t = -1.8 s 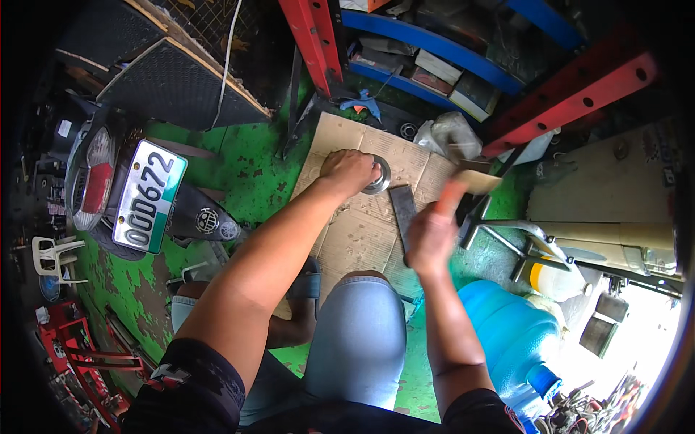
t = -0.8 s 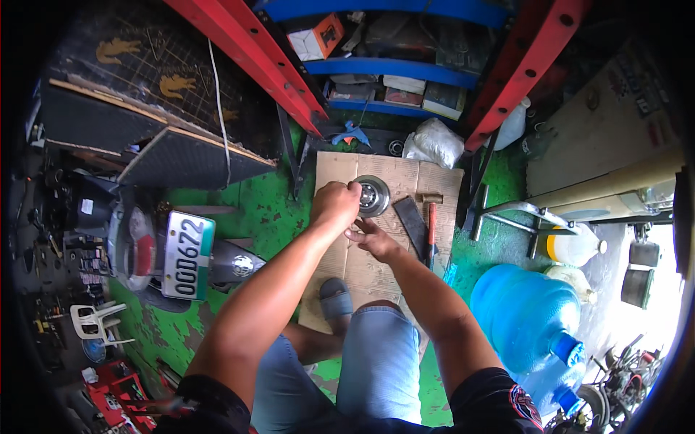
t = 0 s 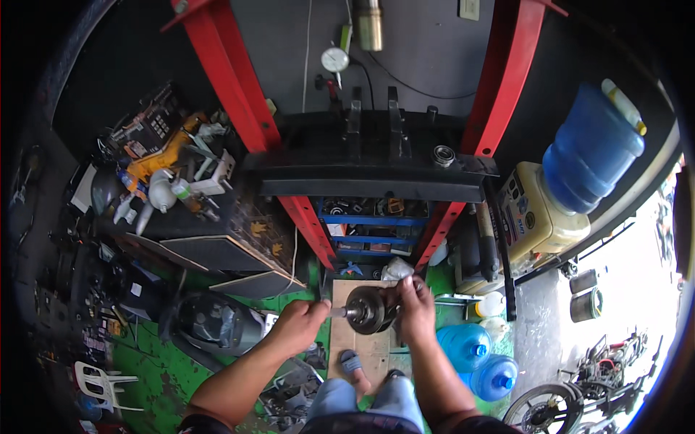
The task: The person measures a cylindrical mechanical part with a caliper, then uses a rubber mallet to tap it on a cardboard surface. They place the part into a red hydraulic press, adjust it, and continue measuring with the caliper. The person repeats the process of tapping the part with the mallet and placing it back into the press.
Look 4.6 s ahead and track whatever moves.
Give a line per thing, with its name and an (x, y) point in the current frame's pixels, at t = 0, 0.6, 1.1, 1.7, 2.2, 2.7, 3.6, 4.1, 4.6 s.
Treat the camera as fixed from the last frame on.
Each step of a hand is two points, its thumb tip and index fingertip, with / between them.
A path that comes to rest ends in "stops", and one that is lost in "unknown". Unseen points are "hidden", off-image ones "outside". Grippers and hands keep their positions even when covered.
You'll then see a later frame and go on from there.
metal crankshaft assembly: (370, 310) (352, 95) (350, 85) (354, 89) (359, 94) (360, 94) (365, 96) (361, 91) (368, 87)
left hand: (325, 303)/(317, 325) (224, 220)/(249, 230) (233, 325)/(245, 337) (253, 339)/(251, 348) (254, 341)/(254, 349) (254, 344)/(254, 353) (272, 229)/(270, 224) (311, 116)/(308, 119) (308, 119)/(307, 128)
right hand: (413, 277)/(401, 290) (410, 20)/(401, 76) (382, 45)/(379, 76) (377, 61)/(376, 80) (373, 87)/(370, 70) (379, 89)/(375, 71) (379, 91)/(380, 77) (378, 88)/(379, 73) (371, 96)/(373, 85)

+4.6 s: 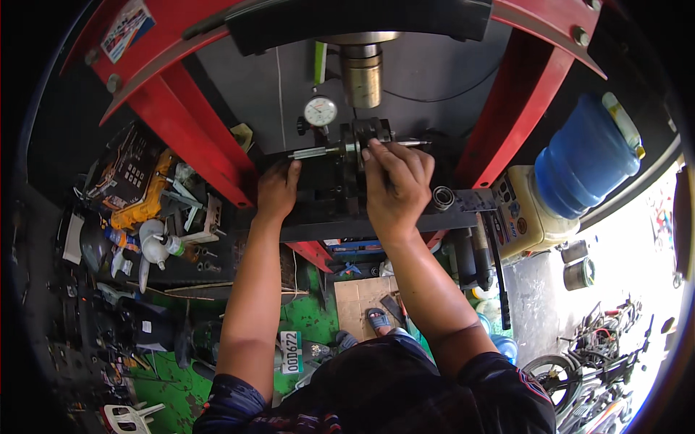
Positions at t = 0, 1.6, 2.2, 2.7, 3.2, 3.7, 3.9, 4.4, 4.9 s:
right hand: (369, 154)/(371, 144) (377, 146)/(380, 135) (380, 142)/(384, 129) (380, 146)/(383, 133) (380, 146)/(381, 134) (378, 143)/(380, 131) (381, 143)/(383, 131) (378, 142)/(380, 131) (383, 134)/(387, 119)

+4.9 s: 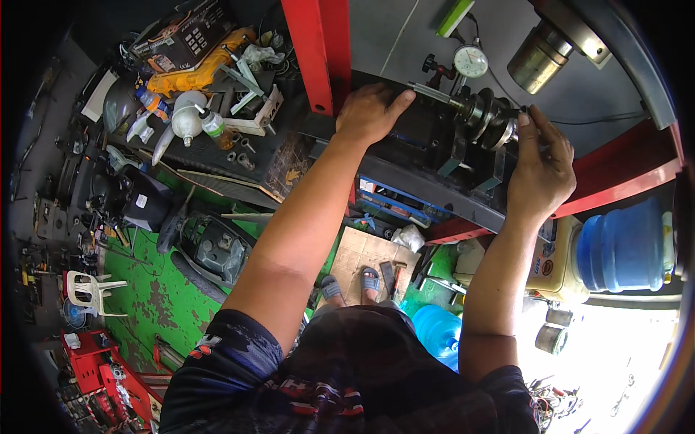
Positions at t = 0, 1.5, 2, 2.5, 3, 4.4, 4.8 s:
right hand: (521, 120)/(531, 110) (500, 123)/(510, 114) (516, 118)/(527, 107) (500, 122)/(508, 112) (519, 118)/(529, 106) (515, 117)/(523, 106) (507, 113)/(513, 101)

